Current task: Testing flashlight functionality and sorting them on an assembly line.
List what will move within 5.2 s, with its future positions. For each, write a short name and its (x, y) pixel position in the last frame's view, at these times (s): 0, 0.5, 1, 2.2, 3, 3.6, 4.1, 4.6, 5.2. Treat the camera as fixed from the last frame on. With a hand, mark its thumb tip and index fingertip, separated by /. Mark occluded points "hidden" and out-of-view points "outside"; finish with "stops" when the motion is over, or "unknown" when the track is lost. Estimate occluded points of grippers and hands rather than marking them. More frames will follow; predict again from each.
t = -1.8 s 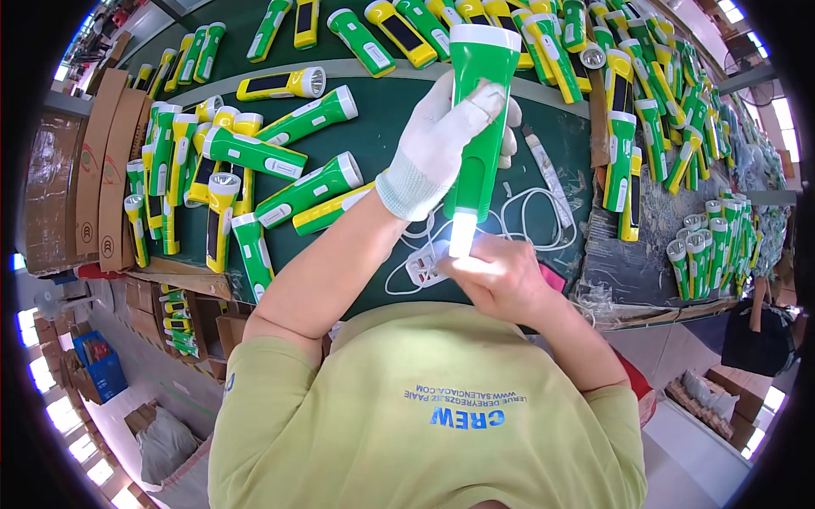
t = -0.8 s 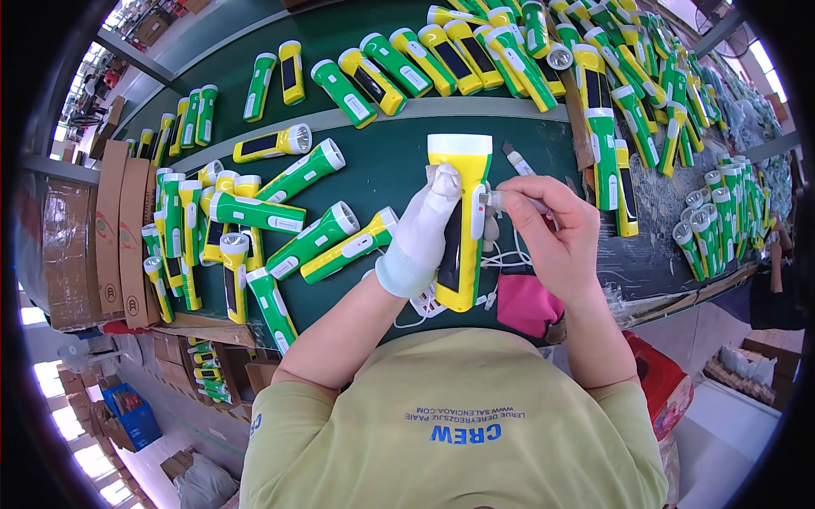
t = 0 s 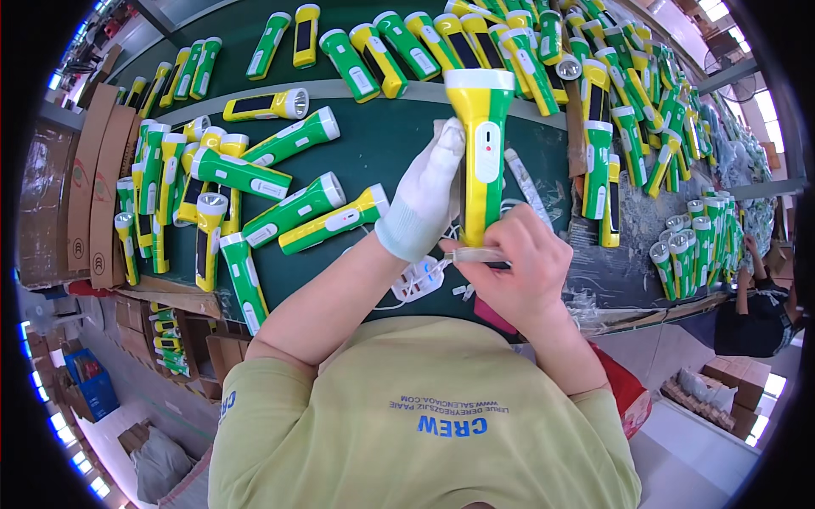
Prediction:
green and yellow flashlight: (480, 155) (485, 201) (569, 149) hidden (665, 166) stops
green and yellow flashlight: (349, 65) (349, 65) (349, 65) (454, 114) (432, 167) (468, 148) (473, 185) (477, 178) (445, 216)
white charging cable: (509, 216) (541, 235) (520, 250) (511, 241) (482, 242) (524, 232) (493, 249) (497, 234) (508, 246)
left hand: (446, 115)/(494, 139) (506, 231)/(516, 193) (535, 212)/(548, 141) (470, 149)/(466, 105) (435, 138)/(448, 148) (481, 137)/(488, 131) (450, 148)/(487, 165) (477, 181)/(476, 153) (467, 235)/(476, 212)
right hand: (453, 253)/(496, 252) (441, 250)/(466, 197) (525, 166)/(528, 158) (596, 194)/(607, 206) (503, 213)/(490, 207) (452, 273)/(440, 267) (495, 214)/(483, 212) (515, 202)/(515, 196) (525, 237)/(554, 231)

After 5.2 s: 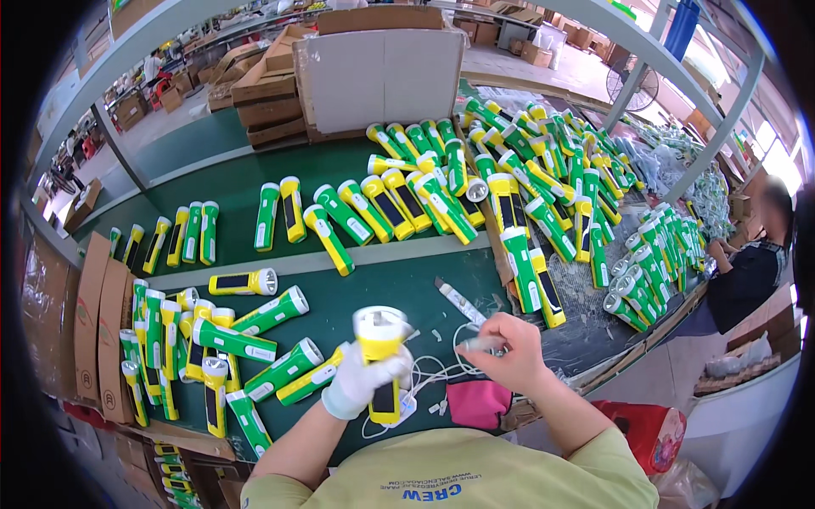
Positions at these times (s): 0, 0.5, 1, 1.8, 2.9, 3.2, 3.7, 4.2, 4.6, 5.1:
green and yellow flashlight: (383, 363) (429, 359) (393, 345) (581, 197) stops
green and yellow flashlight: (267, 216) (267, 216) (267, 216) (267, 216) (388, 316) (422, 320) (365, 326) (383, 331) (383, 318) (400, 349)
white charging cable: (446, 366) (451, 360) (456, 354) (470, 355) (449, 359) (449, 359) (451, 362) (412, 385) (454, 354) (438, 370)
left hand: (408, 369)/(415, 350) (454, 382)/(447, 353) (378, 293)/(401, 290) (364, 307)/(356, 284) (319, 296)/(353, 296) (410, 343)/(407, 301) (355, 295)/(380, 299) (391, 313)/(392, 306) (385, 298)/(396, 287) (376, 316)/(409, 309)
right hand: (458, 356)/(478, 343) (425, 345)/(435, 334) (416, 362)/(399, 376) (567, 224)/(581, 229) (468, 308)/(465, 273) (445, 322)/(450, 292) (474, 308)/(464, 303) (417, 357)/(405, 351) (421, 417)/(412, 414) (437, 345)/(430, 340)

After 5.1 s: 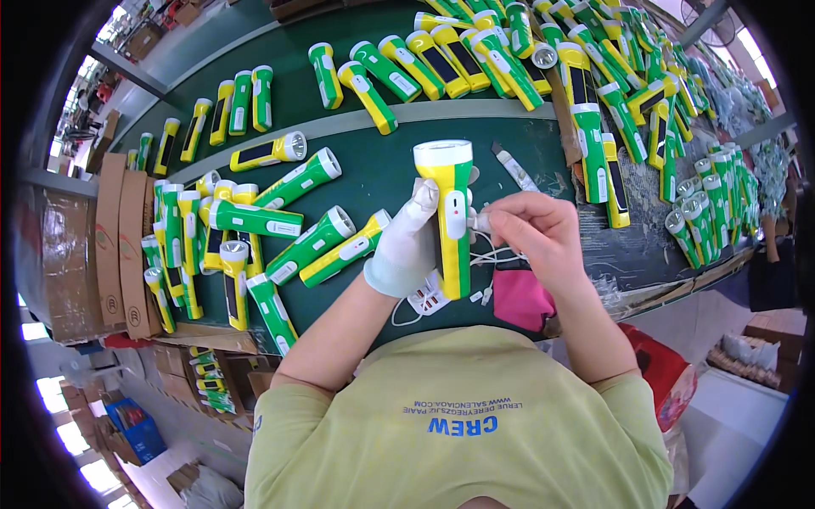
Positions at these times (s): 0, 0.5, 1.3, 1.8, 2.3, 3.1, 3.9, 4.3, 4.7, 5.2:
green and yellow flashlight: (450, 219) (439, 233) (472, 298) (494, 261) (471, 211) (642, 118) hidden hidden hidden hidden
green and yellow flashlight: (326, 75) (326, 75) (326, 75) (326, 75) (326, 75) (323, 72) (404, 66) (478, 180) (523, 140) (506, 182)
white charging cable: (494, 252) (483, 263) (516, 235) (528, 233) (536, 231) (513, 238) (523, 239) (494, 244) (511, 230) (524, 233)
left hand: (422, 173)/(464, 170) (449, 230)/(454, 195) (499, 327)/(507, 289) (519, 289)/(518, 238) (476, 196)/(478, 178) (358, 83)/(337, 71) (390, 118)/(387, 82) (407, 193)/(443, 147) (350, 168)/(341, 139) (498, 202)/(489, 162)
right hand: (497, 218)/(488, 212) (496, 233)/(496, 228) (516, 291)/(551, 260) (507, 247)/(511, 221) (466, 281)/(474, 240) (639, 157)/(648, 150) (604, 209)/(615, 219) (526, 167)/(509, 151) (576, 135)/(559, 134) (538, 178)/(534, 157)

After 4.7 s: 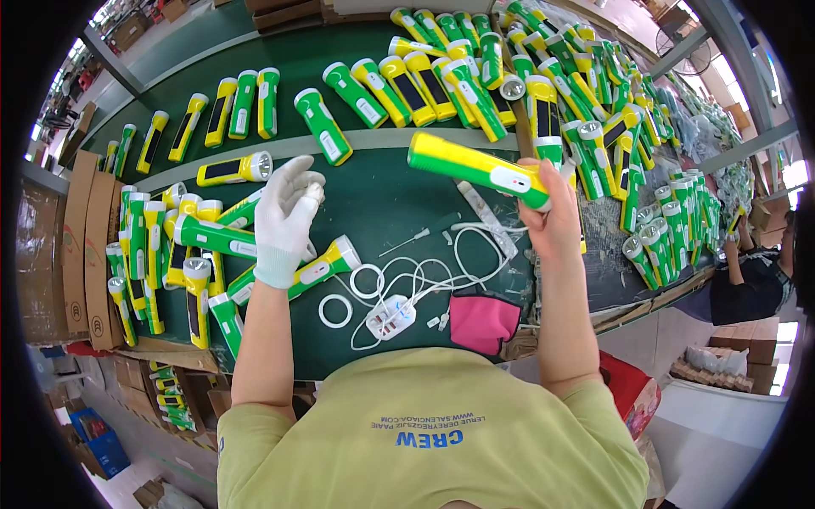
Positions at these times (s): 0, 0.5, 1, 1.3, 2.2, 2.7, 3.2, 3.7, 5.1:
green and yellow flashlight: (484, 172) (467, 210) (380, 205) (392, 220) (391, 204) (397, 220) (415, 270) (376, 262) (513, 160)
white charging cable: (469, 257) (482, 261) (469, 254) (430, 285) (475, 261) (462, 256) (457, 283) (460, 257) (464, 258)
left hand: (316, 191)/(309, 162) (457, 231)/(450, 192) (369, 178)/(390, 189) (381, 192)/(400, 200) (389, 163)/(409, 172) (403, 187)/(417, 192) (399, 222)/(436, 221) (402, 250)/(411, 228) (415, 192)/(432, 178)
right hand: (536, 167)/(520, 165) (497, 209)/(494, 187) (489, 215)/(484, 211) (437, 249)/(436, 239) (421, 312)/(418, 309) (418, 319)/(407, 309) (458, 247)/(452, 239) (485, 242)/(495, 231) (516, 195)/(489, 199)

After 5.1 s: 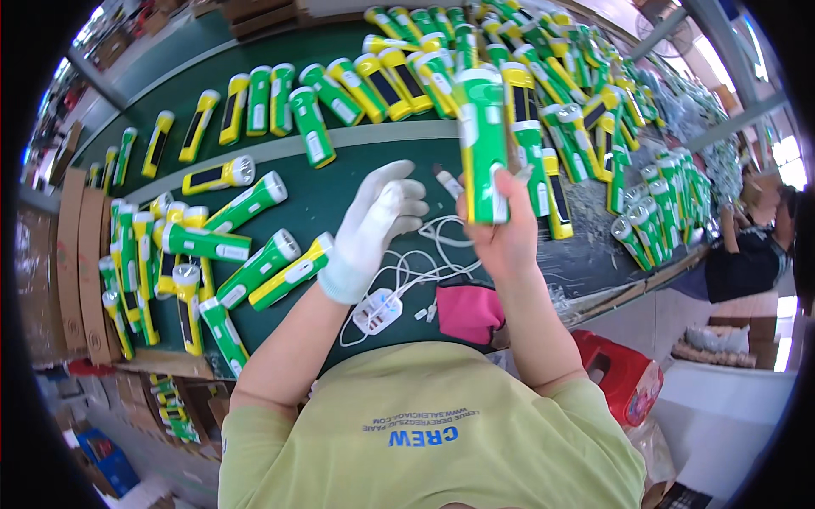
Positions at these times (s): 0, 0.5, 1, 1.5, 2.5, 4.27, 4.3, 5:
green and yellow flashlight: (484, 146) (531, 151) (610, 155) (610, 169) stops
green and yellow flashlight: (312, 127) (312, 127) (312, 127) (312, 127) (312, 127) (419, 200) (415, 201) (366, 211)
white charging cable: (443, 248) (467, 247) (474, 246) (501, 225) (458, 261) (451, 253) (451, 251) (424, 271)
left hand: (389, 185)/(408, 171) (426, 217)/(432, 207) (396, 222)/(404, 217) (375, 383)/(419, 326) (410, 157)/(402, 119) (339, 182)/(347, 164) (373, 209)/(376, 172) (351, 172)/(374, 183)
right hand: (492, 182)/(465, 188) (545, 180)/(533, 184) (614, 178)/(620, 185) (705, 298)/(622, 300) (585, 257)/(548, 273) (464, 205)/(468, 176) (460, 206)/(464, 179) (435, 233)/(424, 224)

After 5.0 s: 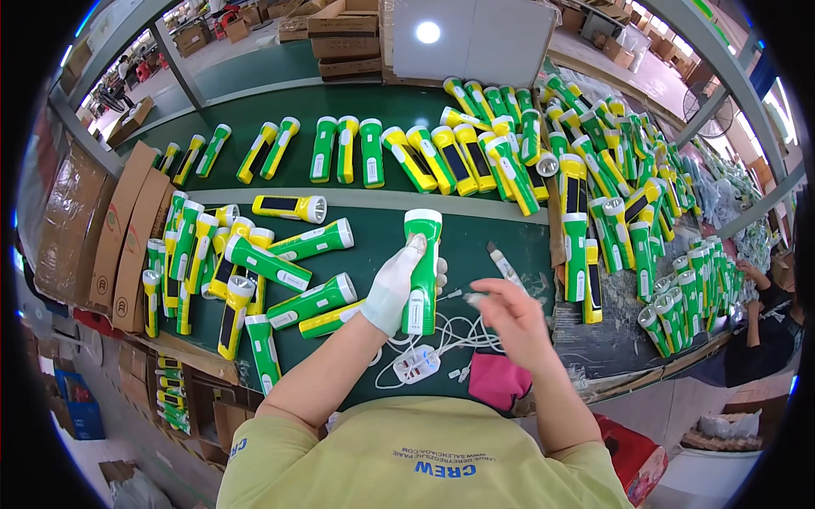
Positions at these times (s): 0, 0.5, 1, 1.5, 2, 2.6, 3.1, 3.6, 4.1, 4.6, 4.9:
green and yellow flashlight: (420, 271) (457, 261) (462, 264) (440, 305) (424, 324) (467, 303) (491, 301) (636, 195) (635, 195) (628, 202) (628, 202)
green and yellow flashlight: (372, 153) (372, 153) (372, 153) (372, 153) (372, 153) (372, 153) (372, 153) (372, 153) (386, 151) (475, 247) (456, 271)
white charging cable: (469, 333) (445, 338) (487, 310) (478, 331) (496, 317) (502, 336) (523, 326) (504, 320) (509, 327) (512, 319) (501, 326)
left hand: (420, 236)/(436, 248) (459, 261)/(462, 245) (451, 244)/(471, 250) (446, 276)/(460, 268) (444, 337)/(444, 318) (488, 301)/(482, 281) (502, 318)/(499, 275) (444, 230)/(431, 210) (401, 152)/(397, 159) (409, 250)/(436, 217) (395, 277)/(416, 242)
right hand: (484, 302)/(476, 293) (450, 330)/(445, 328) (454, 330)/(443, 322) (480, 299)/(478, 294) (505, 332)/(527, 321) (496, 297)/(509, 264) (456, 321)/(463, 294) (624, 232)/(629, 235) (646, 225)/(653, 223) (567, 253)/(556, 241) (502, 273)/(504, 249)

